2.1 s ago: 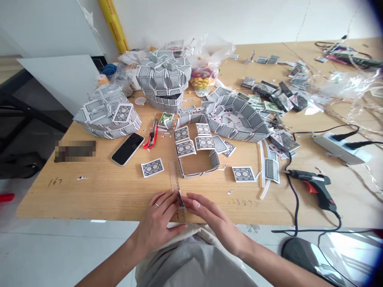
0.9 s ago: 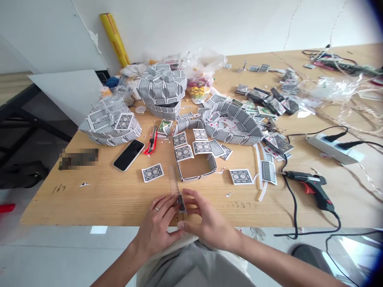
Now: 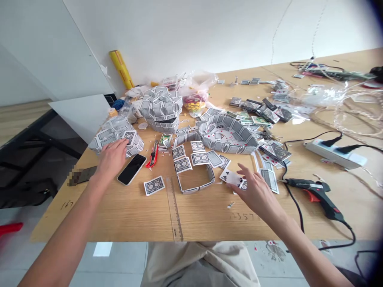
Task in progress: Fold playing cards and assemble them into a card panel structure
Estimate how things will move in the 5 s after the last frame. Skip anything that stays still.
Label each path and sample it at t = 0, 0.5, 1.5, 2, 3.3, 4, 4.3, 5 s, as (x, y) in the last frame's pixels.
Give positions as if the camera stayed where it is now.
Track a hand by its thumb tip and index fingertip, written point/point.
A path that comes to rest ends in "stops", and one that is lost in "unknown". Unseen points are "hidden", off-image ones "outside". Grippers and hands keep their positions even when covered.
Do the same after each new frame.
five of clubs playing card: (240, 186) (242, 186) (190, 214) (189, 214) (182, 216) (184, 216) stops
left hand: (124, 148)/(129, 141) (116, 138)/(117, 137) (182, 239)/(181, 213) (184, 238)/(183, 214) (186, 238)/(185, 215) (185, 236)/(184, 215) (184, 237)/(184, 215) (186, 240)/(184, 213)
right hand: (229, 180)/(235, 165) (235, 176)/(239, 164) (190, 215)/(187, 208) (190, 216)/(187, 208) (189, 201)/(180, 207) (188, 195)/(182, 207) (189, 200)/(182, 210) (195, 237)/(191, 204)

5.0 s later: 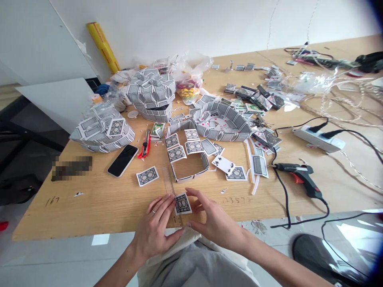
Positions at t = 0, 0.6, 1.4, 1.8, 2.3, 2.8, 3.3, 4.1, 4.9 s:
five of clubs playing card: (183, 204) (192, 197) (173, 132) (177, 137) (183, 123) (185, 123) (188, 123) (199, 159) (197, 161)
left hand: (182, 226)/(179, 201) (172, 208)/(176, 191) (170, 114)/(174, 113) (172, 119)/(174, 123) (179, 118)/(179, 114) (183, 117)/(182, 120) (180, 113)/(183, 125) (202, 163)/(205, 156) (201, 165)/(204, 159)
right hand: (191, 223)/(186, 192) (199, 200)/(190, 180) (178, 118)/(176, 109) (183, 117)/(178, 116) (186, 117)/(185, 113) (186, 119)/(184, 114) (198, 111)/(193, 105) (210, 145)/(210, 150) (205, 155)/(209, 156)

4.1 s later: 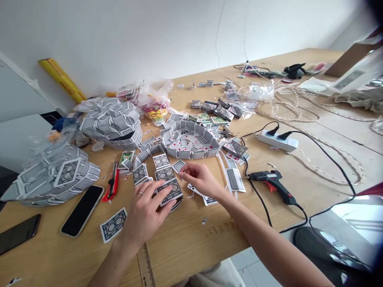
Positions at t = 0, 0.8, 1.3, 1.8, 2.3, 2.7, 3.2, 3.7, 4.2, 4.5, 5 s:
four of clubs playing card: (196, 190) (196, 190) (196, 190) (198, 184) (164, 223) (165, 242) (167, 265) (179, 279) (172, 265) (129, 211) (139, 212)
left hand: (171, 197)/(173, 188) (172, 199)/(174, 190) (161, 198)/(168, 194) (133, 200)/(137, 200) (153, 246)/(153, 244) (158, 259)/(164, 245) (152, 263)/(158, 267) outside/(170, 271) (158, 283)/(160, 247) (123, 218)/(128, 202) (135, 218)/(138, 202)
right hand: (175, 174)/(179, 178) (173, 187)/(180, 184) (179, 178)/(186, 179) (199, 192)/(200, 177) (157, 242)/(167, 217) (160, 255)/(167, 255) (171, 246)/(165, 249) (162, 281)/(170, 264) (156, 260)/(160, 256) (159, 214)/(159, 206) (172, 200)/(166, 201)

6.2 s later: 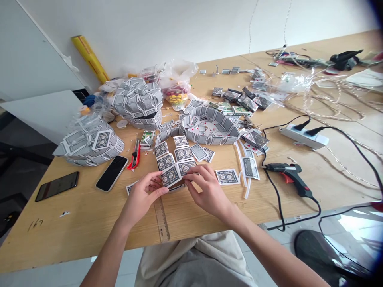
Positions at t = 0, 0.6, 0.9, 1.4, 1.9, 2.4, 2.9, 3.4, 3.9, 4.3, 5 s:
left hand: (167, 187)/(163, 173) (167, 187)/(163, 174) (167, 188)/(164, 174) (163, 188)/(160, 173) (166, 188)/(163, 173) (165, 193)/(173, 181) (166, 192)/(170, 183) (166, 192)/(166, 185) (167, 191)/(169, 184) (168, 192)/(169, 184) (151, 191)/(154, 186)
right hand: (188, 180)/(182, 180) (180, 188)/(176, 188) (180, 187)/(176, 189) (179, 188)/(175, 189) (177, 191)/(175, 193) (183, 186)/(177, 183) (189, 184)/(185, 168) (193, 182)/(187, 174) (194, 182)/(189, 172) (194, 183)/(189, 174) (228, 182)/(220, 171)

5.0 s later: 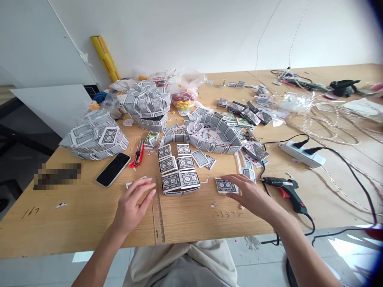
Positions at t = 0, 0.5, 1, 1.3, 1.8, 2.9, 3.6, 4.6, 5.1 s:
black patterned playing card: (226, 186) (228, 189) (186, 231) (183, 232) (182, 218) (190, 181) (165, 140) (165, 142) (166, 144)
left hand: (152, 190)/(156, 186) (144, 197)/(149, 194) (173, 221)/(170, 219) (172, 222)/(180, 220) (172, 221)/(180, 213) (167, 180)/(167, 186) (161, 140)/(163, 139) (161, 141)/(162, 138) (160, 142)/(161, 144)
right hand: (227, 190)/(220, 178) (222, 185)/(223, 187) (190, 221)/(189, 217) (185, 224)/(180, 221) (184, 222)/(178, 214) (185, 174)/(183, 174) (161, 139)/(165, 137) (163, 140)/(166, 138) (164, 140)/(167, 139)

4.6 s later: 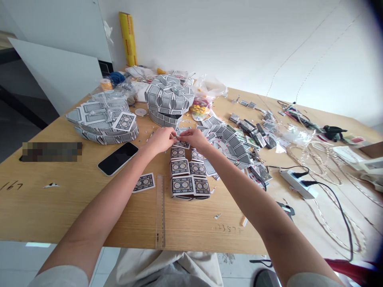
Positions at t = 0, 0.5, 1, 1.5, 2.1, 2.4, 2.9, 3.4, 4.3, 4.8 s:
left hand: (176, 141)/(177, 137) (175, 141)/(174, 143) (174, 140)/(172, 144) (173, 140)/(170, 147) stops

